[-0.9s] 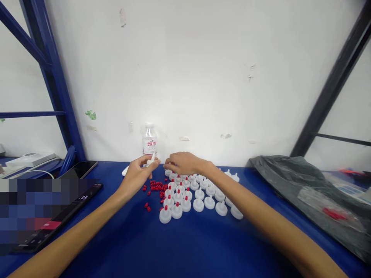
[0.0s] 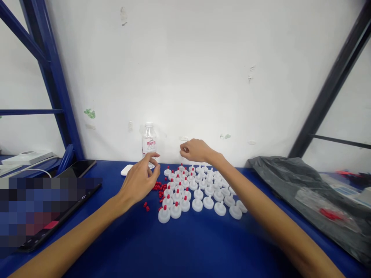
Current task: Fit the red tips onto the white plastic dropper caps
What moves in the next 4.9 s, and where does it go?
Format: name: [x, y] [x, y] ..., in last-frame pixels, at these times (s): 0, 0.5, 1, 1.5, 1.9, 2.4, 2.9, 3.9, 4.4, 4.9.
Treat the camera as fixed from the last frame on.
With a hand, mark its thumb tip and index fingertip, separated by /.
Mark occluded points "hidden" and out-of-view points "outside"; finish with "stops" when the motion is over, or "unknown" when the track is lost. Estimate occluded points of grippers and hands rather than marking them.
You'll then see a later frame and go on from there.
white dropper cap: hidden hidden hidden [193, 172] [172, 160] [159, 160] [143, 158] [195, 168] hidden hidden
left hand: [161, 166]/[161, 156] [160, 168]/[162, 161] [160, 168]/[162, 162] [160, 169]/[163, 163] [168, 170]/[165, 161] [166, 162]/[165, 168] [150, 156]/[148, 156] [158, 165]/[148, 159] [158, 168]/[151, 161] [157, 169]/[155, 161]
right hand: [182, 153]/[184, 156] [188, 163]/[190, 160] [186, 162]/[189, 161] [192, 172]/[198, 171] [174, 154]/[180, 161] [162, 153]/[174, 161] [166, 177]/[170, 174] [197, 165]/[202, 166] [196, 172]/[201, 172] [188, 173]/[200, 174]

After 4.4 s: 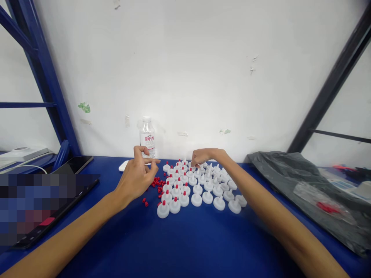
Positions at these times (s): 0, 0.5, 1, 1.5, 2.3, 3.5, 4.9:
white dropper cap: hidden [190, 172] [174, 160] [163, 161] [140, 162] [152, 153] hidden
left hand: [157, 163]/[149, 156] [155, 164]/[153, 157] [165, 167]/[163, 156] [169, 161]/[167, 171] [148, 154]/[147, 164] [157, 154]/[149, 144] [154, 162]/[158, 154]
right hand: [195, 168]/[200, 167] [187, 168]/[199, 169] [176, 159]/[184, 164] [164, 159]/[175, 166] [151, 154]/[158, 159] [160, 154]/[163, 161] [183, 169]/[189, 168]

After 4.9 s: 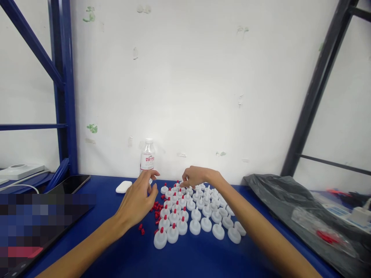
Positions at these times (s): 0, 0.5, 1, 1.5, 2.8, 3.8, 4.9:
white dropper cap: [187, 191] [174, 190] [162, 184] [134, 176] [181, 193] hidden hidden
white dropper cap: hidden hidden hidden [184, 216] [184, 216] [184, 215] [140, 185]
left hand: [156, 184]/[159, 176] [164, 187]/[164, 182] [168, 187]/[165, 189] [139, 170]/[137, 183] [161, 182]/[162, 180] [161, 183]/[164, 182] [152, 176]/[144, 191]
right hand: [182, 191]/[188, 190] [175, 187]/[180, 188] [164, 179]/[173, 186] [165, 167]/[166, 173] [182, 192]/[187, 189] [184, 214]/[194, 206] [170, 169]/[174, 176]

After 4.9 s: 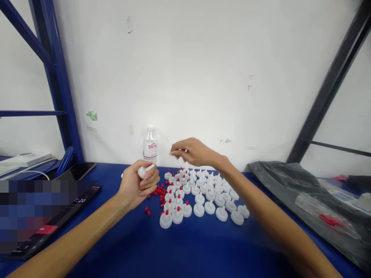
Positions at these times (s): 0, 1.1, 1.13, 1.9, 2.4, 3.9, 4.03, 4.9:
white dropper cap: [143, 171] [174, 177] [176, 179] [191, 198] hidden hidden hidden hidden
white dropper cap: [187, 210] [187, 210] [187, 210] [187, 210] [187, 202] [156, 163] [160, 168] [187, 215]
left hand: [154, 162]/[147, 177] [170, 174]/[167, 162] [169, 172]/[167, 162] [165, 171]/[167, 169] [166, 174]/[169, 175] [166, 164]/[157, 158] [170, 171]/[161, 158] [161, 166]/[163, 168]
right hand: [173, 155]/[177, 162] [175, 178]/[182, 182] [178, 179]/[185, 183] [189, 197]/[201, 196] [187, 202]/[196, 200] [164, 168]/[171, 175] [166, 165]/[177, 171] [188, 207]/[200, 208]

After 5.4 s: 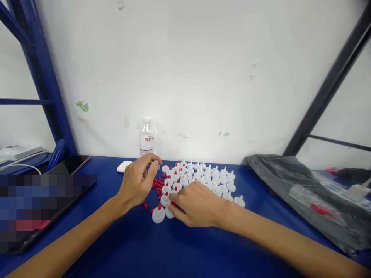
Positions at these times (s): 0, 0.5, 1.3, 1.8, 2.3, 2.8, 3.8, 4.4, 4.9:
white dropper cap: [184, 198] [184, 191] stops
white dropper cap: [170, 211] [170, 172] [134, 151] [143, 154] [167, 164] [187, 214] [187, 210] stops
white dropper cap: [158, 215] [158, 215] [158, 215] [158, 215] [158, 215] [158, 215] [170, 185] [168, 192] [146, 171]
left hand: [157, 162]/[161, 165] [178, 178]/[177, 170] [145, 149]/[141, 151] [150, 156]/[142, 149] [161, 171]/[162, 157] [158, 177]/[162, 180] [168, 186]/[171, 172] [166, 184]/[159, 195] [150, 163]/[149, 178]
right hand: [172, 207]/[183, 208] [176, 168]/[183, 179] [163, 170]/[167, 172] [162, 163]/[166, 167] [172, 164]/[178, 172] [183, 210]/[194, 212] [173, 176]/[173, 181] [186, 180]/[180, 181] [172, 201]/[164, 191]

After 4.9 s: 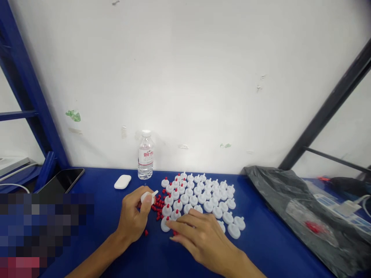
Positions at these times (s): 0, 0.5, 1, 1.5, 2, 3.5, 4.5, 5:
white dropper cap: [147, 198] [178, 223] [209, 245] [206, 239] stops
white dropper cap: [166, 225] [166, 225] [166, 225] [166, 225] [179, 227] [186, 244] [175, 238] [200, 273]
left hand: [152, 194]/[151, 208] [181, 227]/[181, 214] [170, 215]/[174, 218] [171, 221]/[167, 220] [177, 220]/[176, 222] [193, 251]/[191, 244] [184, 227]/[184, 264] outside/[216, 267]
right hand: [176, 236]/[167, 224] [189, 224]/[191, 229] [214, 235]/[227, 242] [202, 218]/[216, 233] [197, 234]/[193, 223] [198, 240]/[197, 247] [238, 189]/[231, 194] [214, 207]/[200, 203]

